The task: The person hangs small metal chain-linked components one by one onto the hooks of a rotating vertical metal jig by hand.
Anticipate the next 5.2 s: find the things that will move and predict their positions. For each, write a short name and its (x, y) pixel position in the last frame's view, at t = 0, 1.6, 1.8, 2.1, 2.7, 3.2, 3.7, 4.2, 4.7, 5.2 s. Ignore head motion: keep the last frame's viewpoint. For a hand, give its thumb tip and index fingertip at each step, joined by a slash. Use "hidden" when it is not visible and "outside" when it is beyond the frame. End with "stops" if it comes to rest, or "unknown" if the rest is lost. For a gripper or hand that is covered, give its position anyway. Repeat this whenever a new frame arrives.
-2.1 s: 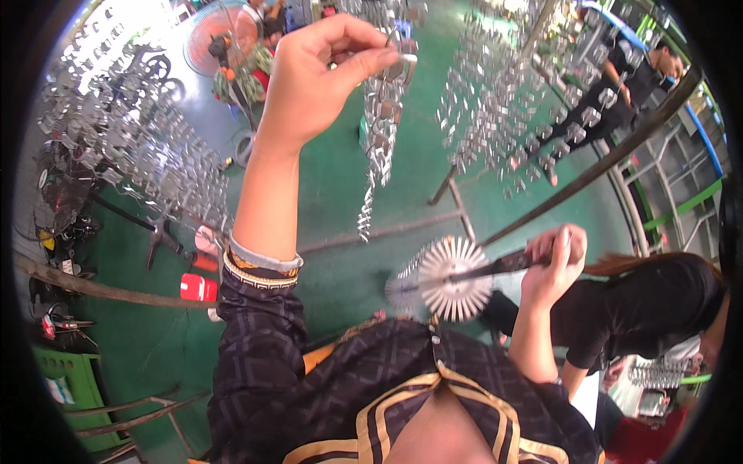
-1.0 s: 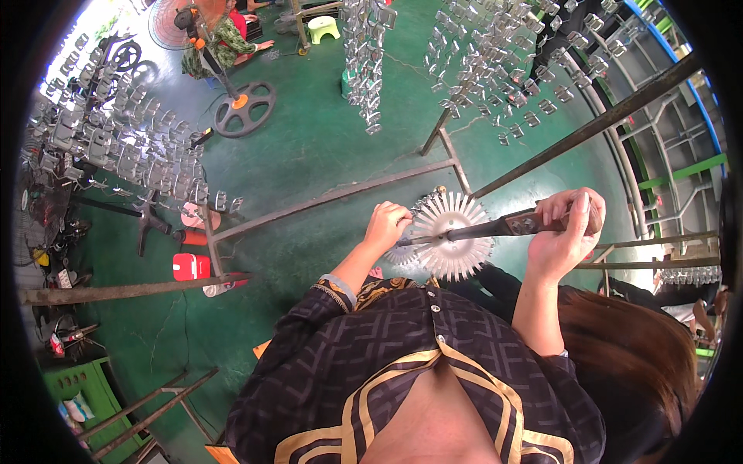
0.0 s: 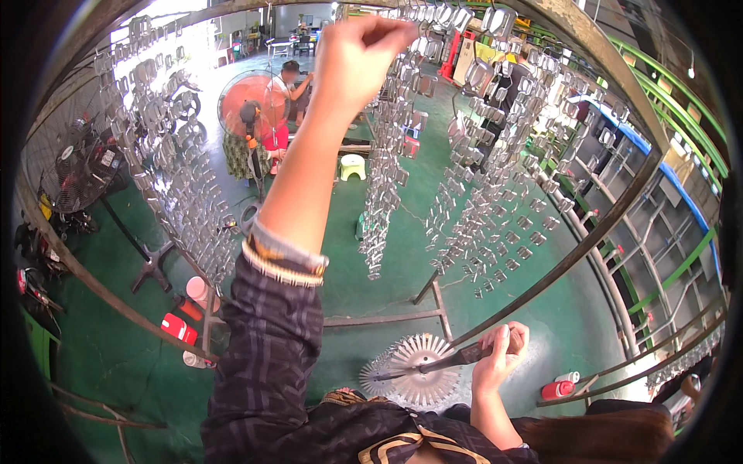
metal jig with spoked disc and handle: (427, 368) (412, 358) (412, 358) (414, 358) (418, 358) (420, 355) (423, 354) (423, 356) (421, 352) (419, 342)
short string of metal buckles: hidden (460, 149) (461, 152) (457, 126) (448, 98) (409, 90) (427, 106) (423, 95) stops
string of metal buckles: hidden hidden hidden hidden hidden hidden hidden (397, 146) (383, 158) (361, 266)
left hand: (413, 37)/(407, 32) (458, 154)/(456, 149) (459, 156)/(459, 151) (445, 123)/(449, 116) outside (435, 20)/(433, 26) (439, 37)/(435, 34) (429, 36)/(427, 34) (396, 46)/(393, 43) (368, 231)/(367, 225)

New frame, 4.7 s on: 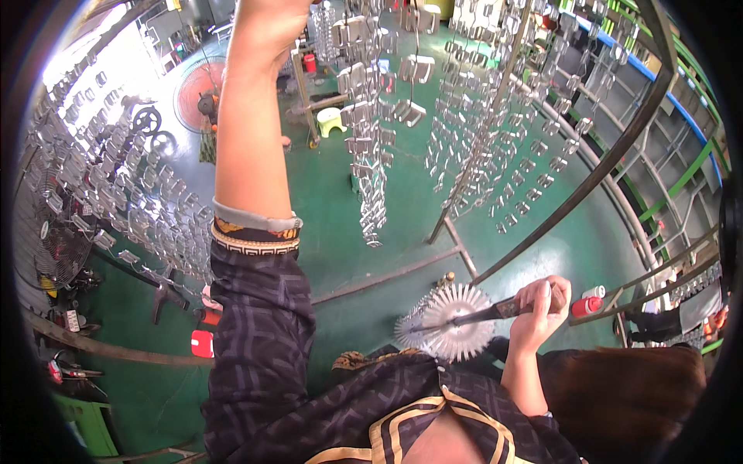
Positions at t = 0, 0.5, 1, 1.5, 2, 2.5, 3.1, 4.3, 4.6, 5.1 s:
metal jig with spoked disc and handle: (459, 321) (455, 313) (454, 305) (460, 297) (459, 298) (453, 315) (456, 325) (460, 323) (462, 321) (458, 317)
string of metal buckles: (360, 110) (369, 243) (405, 303) (410, 315) (408, 316) hidden hidden hidden hidden hidden
string of metal buckles: hidden hidden hidden hidden hidden hidden (362, 79) (365, 85) (362, 83) (338, 144)
left hand: outside (365, 199)/(362, 193) (402, 281)/(400, 277) (415, 296)/(416, 292) (415, 296)/(418, 292) (338, 15)/(336, 3) outside outside outside (314, 15)/(311, 13)
right hand: (547, 282)/(544, 283) (540, 281)/(535, 279) (540, 288)/(531, 282) (541, 294)/(532, 286) (537, 293)/(529, 286) (539, 289)/(530, 285) (543, 298)/(534, 293) (541, 296)/(533, 292) (542, 297)/(532, 291) (539, 292)/(529, 289)

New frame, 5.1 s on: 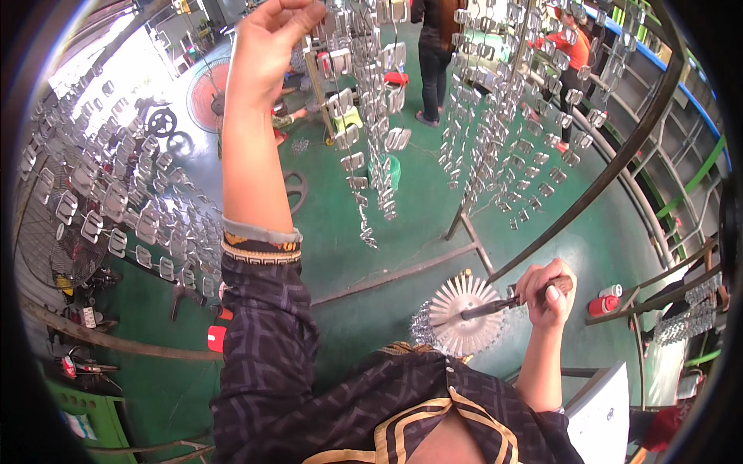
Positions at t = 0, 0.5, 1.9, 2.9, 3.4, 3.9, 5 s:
metal jig with spoked disc and handle: (468, 314) (468, 306) (475, 300) (466, 318) (468, 315) (465, 312) (465, 297)
string of metal buckles: (347, 137) (380, 250) (422, 320) hidden hidden hidden hidden
string of metal buckles: hidden hidden hidden (369, 81) (364, 83) (343, 138) (422, 318)
left hand: (316, 12)/(315, 10) (380, 212)/(379, 210) (427, 302)/(428, 298) outside outside outside (422, 298)/(420, 295)

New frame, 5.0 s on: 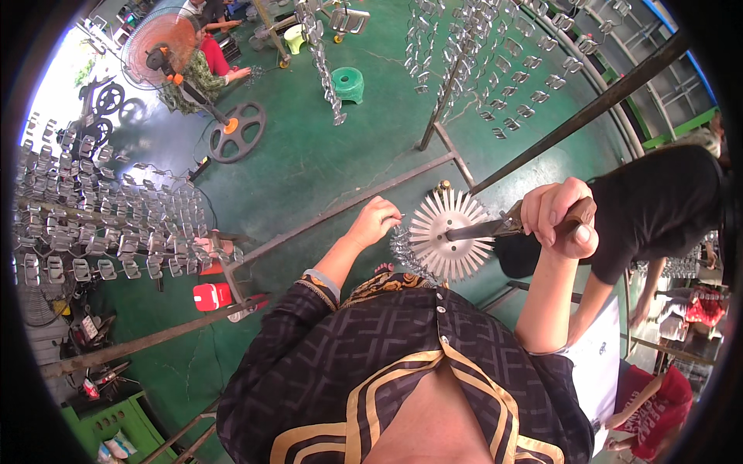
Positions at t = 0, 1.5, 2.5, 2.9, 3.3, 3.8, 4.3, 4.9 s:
metal jig with spoked disc and handle: (453, 234) (454, 256) (457, 255) (459, 256) stops

